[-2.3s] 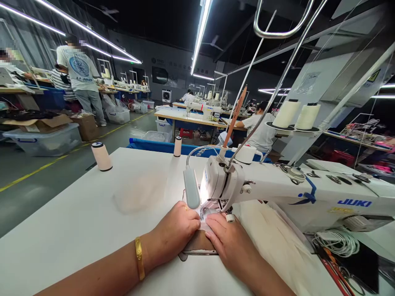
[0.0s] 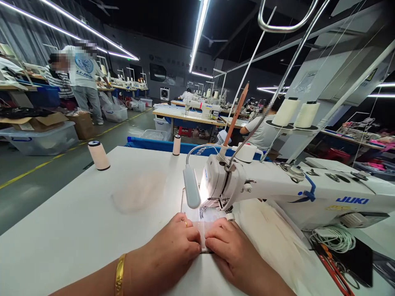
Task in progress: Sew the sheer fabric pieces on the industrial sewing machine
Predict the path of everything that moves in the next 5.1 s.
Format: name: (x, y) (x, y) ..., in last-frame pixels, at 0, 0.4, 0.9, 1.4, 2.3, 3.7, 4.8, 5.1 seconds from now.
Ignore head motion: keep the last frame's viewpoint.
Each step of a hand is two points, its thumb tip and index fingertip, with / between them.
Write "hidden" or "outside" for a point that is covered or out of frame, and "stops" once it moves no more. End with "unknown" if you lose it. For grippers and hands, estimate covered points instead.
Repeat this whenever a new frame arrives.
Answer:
sheer pale pink fabric piece: (202, 235) (201, 228) (201, 218) (201, 214) (191, 236) (200, 241) (201, 250) (207, 256)
left hand: (192, 246)/(192, 262) (189, 237)/(191, 249) (190, 224)/(193, 233) (192, 218)/(198, 215) (181, 217)/(179, 227) (194, 220)/(204, 222) (194, 223)/(198, 230) (200, 236)/(204, 244)
right hand: (215, 242)/(208, 252) (218, 238)/(206, 242) (219, 230)/(203, 227) (218, 225)/(203, 218) (205, 265)/(200, 271) (207, 228)/(215, 246) (208, 231)/(203, 231) (217, 243)/(212, 249)

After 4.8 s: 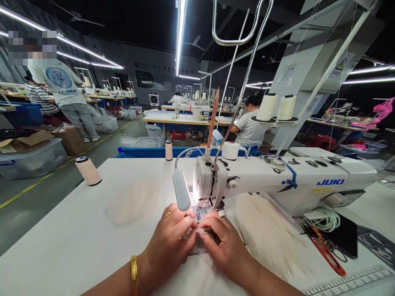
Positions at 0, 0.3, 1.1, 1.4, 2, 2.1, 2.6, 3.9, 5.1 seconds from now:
sheer pale pink fabric piece: (199, 251) (203, 256) (206, 262) (205, 261) (202, 258) (202, 258) (202, 258) (207, 267) (205, 243)
left hand: (189, 226)/(194, 232) (195, 237)/(200, 245) (192, 232)/(196, 246) (192, 235)/(192, 239) (198, 231)/(195, 240) (197, 231)/(197, 239) (195, 228)/(201, 237) (199, 237)/(194, 250) (197, 236)/(199, 235)
right hand: (204, 232)/(199, 232) (211, 242)/(207, 248) (206, 228)/(209, 231) (206, 229)/(211, 233) (205, 231)/(211, 241) (205, 231)/(212, 242) (203, 232)/(210, 242) (209, 237)/(212, 240) (213, 227)/(200, 228)

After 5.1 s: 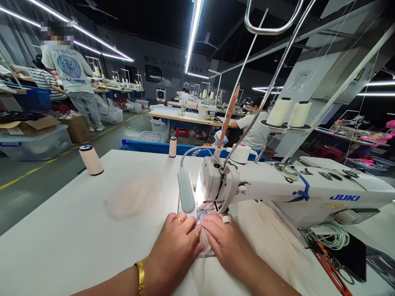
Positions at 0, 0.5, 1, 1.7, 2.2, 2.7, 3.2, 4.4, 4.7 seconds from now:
sheer pale pink fabric piece: (204, 247) (203, 242) (201, 235) (203, 232) (202, 234) (201, 231) (200, 226) (200, 237) (198, 233)
left hand: (196, 238)/(198, 238) (198, 239)/(197, 236) (188, 241)/(194, 244) (196, 234)/(194, 245) (192, 235)/(194, 246) (193, 233)/(195, 243) (191, 220)/(190, 233) (193, 240)/(186, 255) (188, 238)/(185, 250)
right hand: (213, 230)/(199, 230) (212, 230)/(199, 228) (200, 264)/(204, 256) (208, 242)/(211, 253) (203, 253)/(208, 253) (206, 248)/(201, 246) (205, 238)/(200, 236) (212, 245)/(201, 248) (212, 243)/(198, 241)

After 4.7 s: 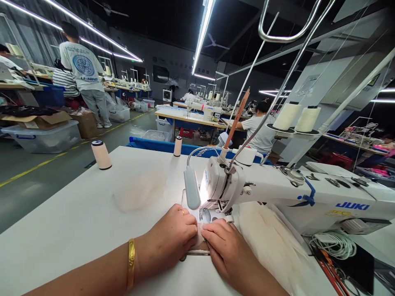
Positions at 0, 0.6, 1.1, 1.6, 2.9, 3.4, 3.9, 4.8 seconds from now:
sheer pale pink fabric piece: (201, 230) (201, 225) (201, 219) (193, 220) (120, 199) (126, 197) (133, 196) (137, 196)
left hand: (191, 235)/(187, 246) (188, 238)/(189, 247) (190, 221)/(190, 233) (190, 220)/(187, 229) (121, 176)/(116, 183) (119, 176)/(119, 174) (134, 200)/(137, 183) unknown
right hand: (214, 242)/(200, 238) (216, 236)/(201, 233) (212, 228)/(200, 219) (212, 234)/(199, 228) (151, 177)/(156, 180) (158, 184)/(157, 179) (162, 181)/(158, 170) (167, 251)/(172, 242)

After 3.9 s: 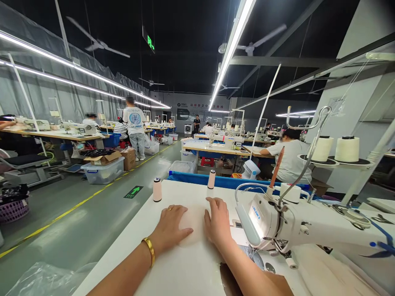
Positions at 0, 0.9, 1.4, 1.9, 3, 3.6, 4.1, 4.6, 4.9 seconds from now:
sheer pale pink fabric piece: hidden outside (354, 292) outside outside outside outside outside outside
right hand: (209, 212)/(204, 200) (233, 286)/(236, 277) outside outside outside/(276, 284) outside/(270, 273) unknown

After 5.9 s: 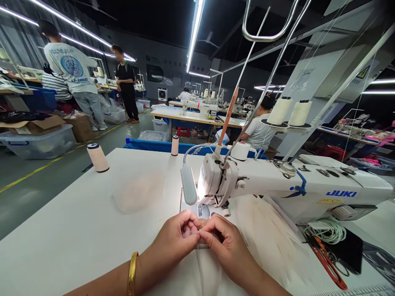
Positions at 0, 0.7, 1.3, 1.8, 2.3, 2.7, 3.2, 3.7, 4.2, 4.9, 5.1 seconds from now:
sheer pale pink fabric piece: (202, 261) (201, 262) (200, 256) (201, 250) (204, 243) (204, 242) (201, 249) (203, 219) (201, 219) (200, 230) (200, 228)
left hand: (202, 235)/(197, 233) (201, 235)/(199, 233) (193, 228)/(194, 229) (197, 223)/(194, 238) (195, 231)/(199, 233) (196, 230)/(198, 232) (193, 286)/(198, 250) (193, 226)/(194, 224) (201, 225)/(192, 230) (196, 234)/(192, 244) (191, 228)/(191, 237)
right hand: (202, 230)/(205, 241) (203, 230)/(206, 243) (205, 224)/(205, 232) (209, 227)/(201, 234) (214, 221)/(201, 221) (214, 221)/(202, 219) (205, 281)/(203, 242) (216, 218)/(209, 224) (214, 216)/(210, 228) (207, 242)/(212, 249) (206, 243)/(204, 239)

